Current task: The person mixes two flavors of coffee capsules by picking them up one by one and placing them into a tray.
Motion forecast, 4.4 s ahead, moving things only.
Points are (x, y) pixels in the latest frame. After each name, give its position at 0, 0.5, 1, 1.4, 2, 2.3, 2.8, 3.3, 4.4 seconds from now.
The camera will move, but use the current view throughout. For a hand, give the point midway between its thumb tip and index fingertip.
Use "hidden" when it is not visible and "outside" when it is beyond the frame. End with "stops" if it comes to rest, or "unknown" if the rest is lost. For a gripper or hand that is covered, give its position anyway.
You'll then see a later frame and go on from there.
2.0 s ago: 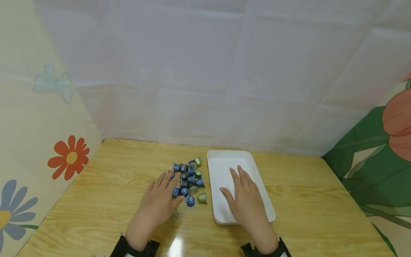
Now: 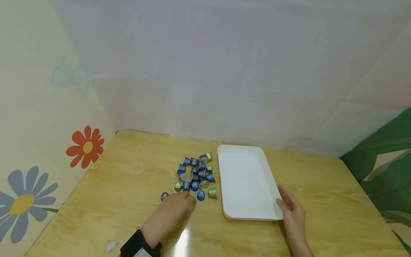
green coffee capsule: (191, 206) (189, 204) (186, 195) (194, 196) (217, 190) (230, 190) (237, 198) (234, 202) (232, 204)
left hand: (200, 205) (198, 202) (196, 196) (204, 195) (231, 192) (243, 194) (248, 200) (246, 202) (207, 182)

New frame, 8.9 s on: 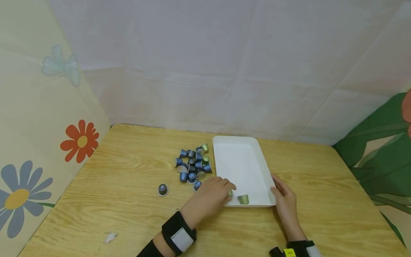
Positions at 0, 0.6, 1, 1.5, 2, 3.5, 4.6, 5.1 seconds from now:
blue coffee capsule: (182, 169) (182, 169) (182, 169) hidden hidden (184, 169) (185, 167) (195, 168)
left hand: (242, 194) (235, 188) (226, 179) (215, 173) (206, 171) (194, 169) (197, 168) (206, 170)

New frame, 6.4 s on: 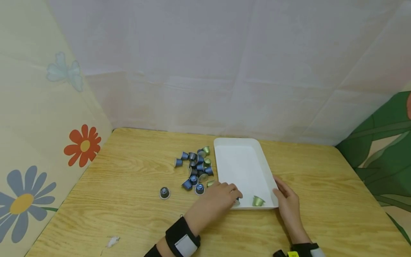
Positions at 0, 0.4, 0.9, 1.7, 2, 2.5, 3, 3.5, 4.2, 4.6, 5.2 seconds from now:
dark blue coffee capsule: (164, 192) (164, 192) (164, 192) (164, 192) (165, 193) (165, 194) (166, 195) (167, 195) (181, 202) (198, 205) (222, 194)
left hand: (246, 199) (245, 200) (248, 203) (218, 202) (202, 198) (182, 195) (174, 192) (172, 193) (186, 200) (205, 204) (232, 188)

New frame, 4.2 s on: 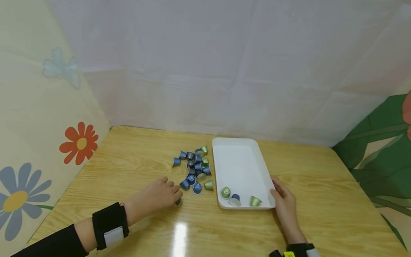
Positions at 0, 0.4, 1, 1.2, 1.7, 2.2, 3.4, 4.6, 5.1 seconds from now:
dark blue coffee capsule: (178, 201) (196, 204) (219, 194) (227, 190) (225, 190) (224, 190) stops
left hand: (184, 200) (202, 204) (229, 188) (234, 187) (231, 185) (230, 187) (208, 161) (185, 162) (184, 163)

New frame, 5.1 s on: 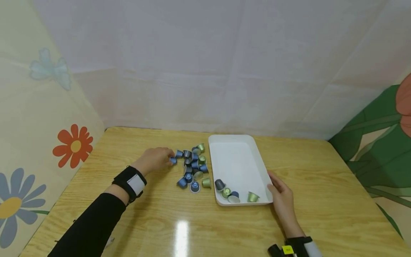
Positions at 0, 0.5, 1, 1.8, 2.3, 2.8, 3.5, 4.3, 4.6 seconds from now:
blue coffee capsule: (173, 161) (170, 158) (173, 155) (186, 154) hidden hidden (219, 169) (220, 173) (220, 175)
left hand: (181, 161) (180, 159) (184, 156) (194, 157) (205, 160) (215, 164) (228, 170) (231, 174) (230, 174)

